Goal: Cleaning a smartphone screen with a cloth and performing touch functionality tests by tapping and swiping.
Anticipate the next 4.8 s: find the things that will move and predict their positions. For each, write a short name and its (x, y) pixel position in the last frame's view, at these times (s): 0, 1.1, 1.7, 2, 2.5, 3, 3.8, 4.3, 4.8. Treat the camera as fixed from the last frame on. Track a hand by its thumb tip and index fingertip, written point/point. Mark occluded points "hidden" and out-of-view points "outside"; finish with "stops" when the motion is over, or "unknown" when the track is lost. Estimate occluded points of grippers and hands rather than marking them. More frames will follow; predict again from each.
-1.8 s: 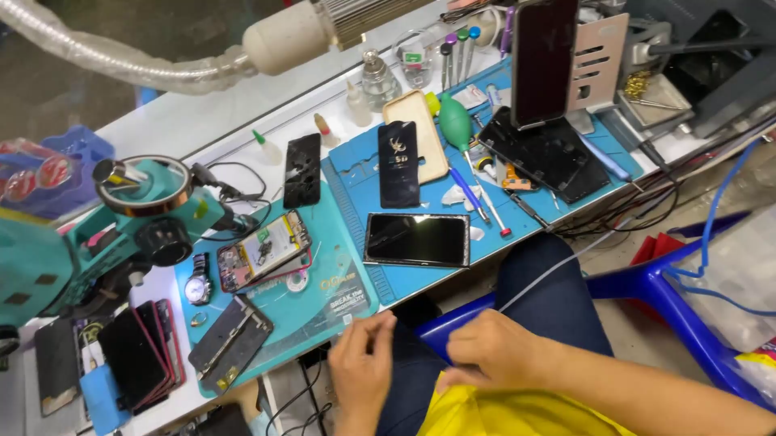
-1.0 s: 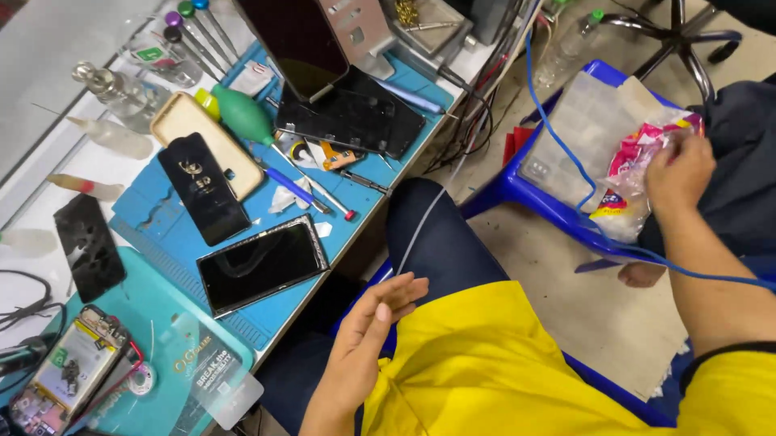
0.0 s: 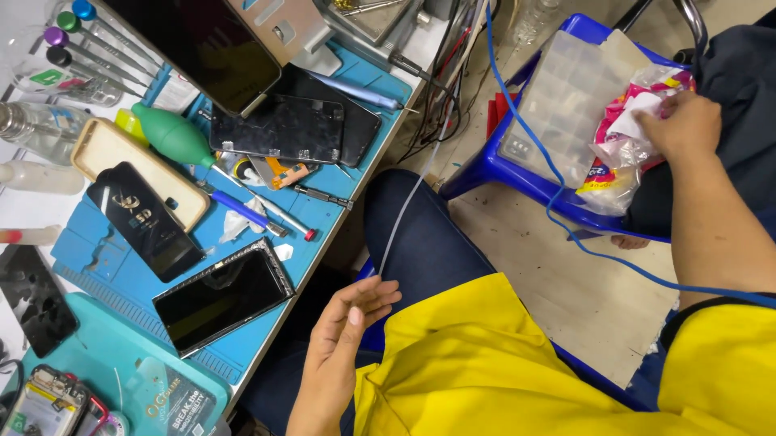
white tissue cloth: (635, 116) (287, 320) (147, 324) (188, 366) (140, 362) (123, 341) (146, 333) (163, 334) (162, 274)
left hand: (360, 305)/(381, 279) (109, 431)/(239, 298) (111, 377)/(117, 342) (129, 362)/(140, 359) (104, 364)/(55, 338) (64, 366)/(57, 335) (13, 412)/(72, 307) (159, 331)/(99, 313) (123, 292)/(63, 286)
right hand: (634, 112)/(663, 106) (239, 279)/(244, 284) (152, 330)/(120, 300) (174, 325)/(179, 366) (185, 304)/(171, 357) (107, 276)/(137, 304) (195, 268)/(164, 297) (157, 296)/(85, 282) (176, 264)/(162, 258)

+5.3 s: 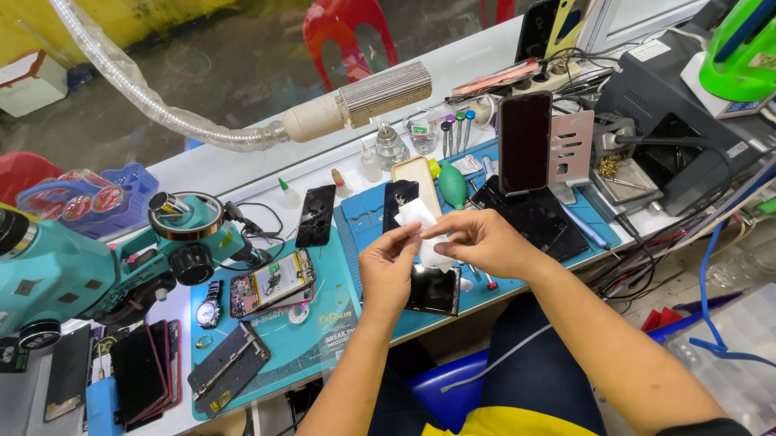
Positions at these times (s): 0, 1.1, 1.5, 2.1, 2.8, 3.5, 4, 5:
white tissue cloth: (426, 235) (477, 212) (484, 212) (492, 201) (476, 200) (475, 199) (471, 197) (472, 206)
small translucent squeeze bottle with needle tip: (370, 165) (370, 165) (370, 159) (434, 210) (424, 207) (418, 209) (416, 208) (356, 183)
left hand: (420, 237)/(419, 223) (385, 172)/(350, 154) (375, 167)/(363, 156) (437, 222)/(435, 194) (421, 220)/(424, 195) (415, 222)/(417, 197) (416, 221)/(415, 197) (364, 184)/(351, 168)
right hand: (438, 251)/(424, 233) (481, 213)/(482, 205) (489, 214)/(486, 207) (496, 198)/(493, 197) (481, 197)/(478, 197) (479, 197)/(475, 197) (476, 194)/(474, 195) (478, 202)/(476, 201)

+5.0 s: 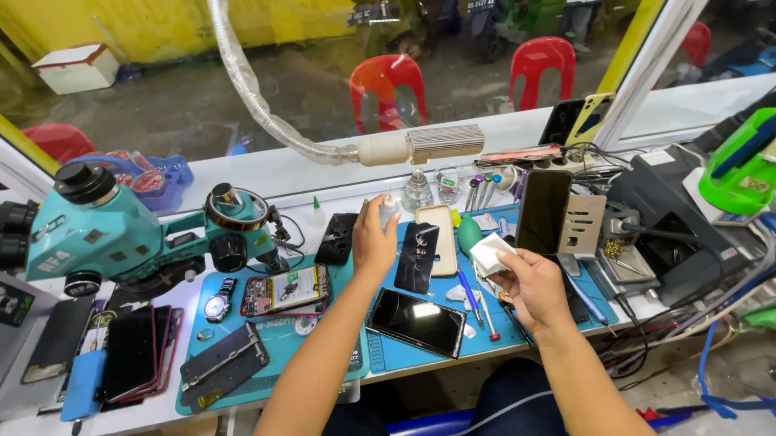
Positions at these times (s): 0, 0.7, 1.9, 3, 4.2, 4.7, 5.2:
white tissue cloth: (491, 254) (495, 274) (442, 330) (433, 314) (399, 303) (391, 303) (400, 322)
left hand: (396, 215)/(387, 199) (400, 213)/(379, 189) (390, 336)/(376, 273) (395, 337)/(379, 278) (363, 327)/(366, 285) stops
right hand: (497, 252)/(495, 251) (502, 279)/(500, 270) (435, 363)/(437, 332) (417, 362)/(424, 312) (389, 348)/(394, 302) (372, 353)/(377, 304) (385, 380)/(390, 324)

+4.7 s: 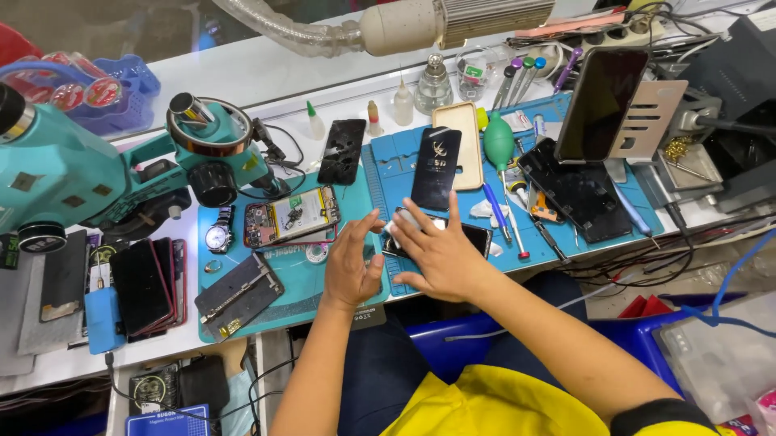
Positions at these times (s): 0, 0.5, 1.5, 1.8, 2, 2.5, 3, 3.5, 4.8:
white tissue cloth: (407, 226) (419, 247) (425, 228) (451, 245) (473, 254) (477, 247) (465, 238) (447, 244) (411, 222)
left hand: (378, 256)/(379, 211) (377, 253)/(376, 211) (377, 256)/(376, 221) (382, 248)/(381, 216) (370, 247)/(371, 217) (378, 246)/(377, 216) (376, 245)/(381, 218) (377, 252)/(386, 221) (380, 257)/(391, 228)
right hand: (390, 281)/(392, 228) (405, 308)/(408, 248) (410, 283)/(414, 224) (434, 300)/(437, 240) (454, 313)/(459, 251) (452, 306)/(456, 245) (443, 287)/(448, 231) (435, 302)/(433, 244) (391, 275)/(403, 222)

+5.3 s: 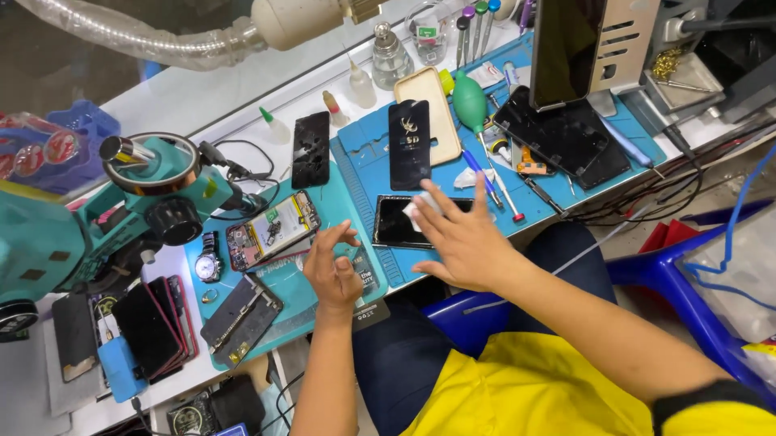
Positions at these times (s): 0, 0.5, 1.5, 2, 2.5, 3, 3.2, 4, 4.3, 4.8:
white tissue cloth: (418, 212) (435, 208) (382, 214) (395, 230) (441, 234) (458, 225) (424, 216) (440, 204) (414, 232) (407, 231)
left hand: (338, 261)/(348, 221) (334, 259)/(345, 221) (330, 255)/(340, 218) (330, 258)/(342, 220) (308, 297)/(323, 268) (426, 372)/(447, 351) (465, 364)/(480, 335) (328, 283)/(344, 257) (317, 284)/(337, 256) (308, 282)/(330, 253)
right hand: (406, 270)/(415, 212) (424, 268)/(431, 211) (375, 275)/(375, 217) (391, 295)/(388, 233) (440, 298)/(429, 233) (455, 288)/(445, 224) (421, 278)/(411, 218) (426, 262)/(428, 205) (415, 299)/(409, 236) (403, 295)/(399, 234)

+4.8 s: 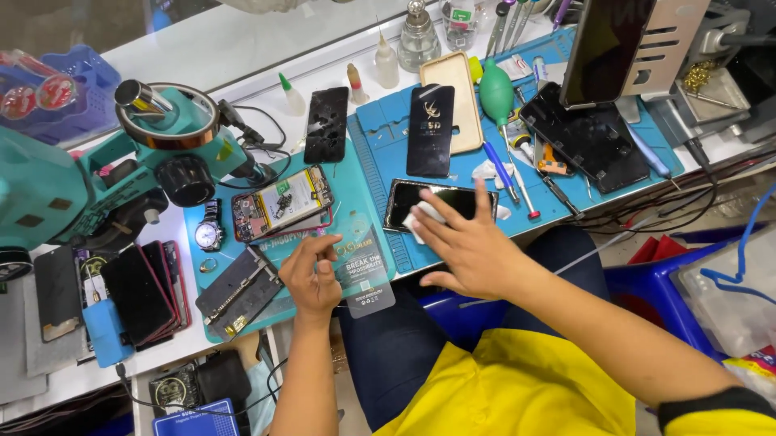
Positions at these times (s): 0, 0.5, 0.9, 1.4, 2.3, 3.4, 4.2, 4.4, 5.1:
white tissue cloth: (422, 220) (430, 224) (406, 217) (414, 219) (400, 217) (445, 208) (405, 197) (473, 205) (480, 210)
right hand: (414, 285)/(413, 223) (425, 290)/(422, 228) (400, 284)/(397, 222) (411, 285)/(406, 222) (393, 280)/(392, 218) (434, 269)/(438, 210) (394, 254)/(400, 197) (456, 263)/(461, 204) (461, 269)/(472, 209)

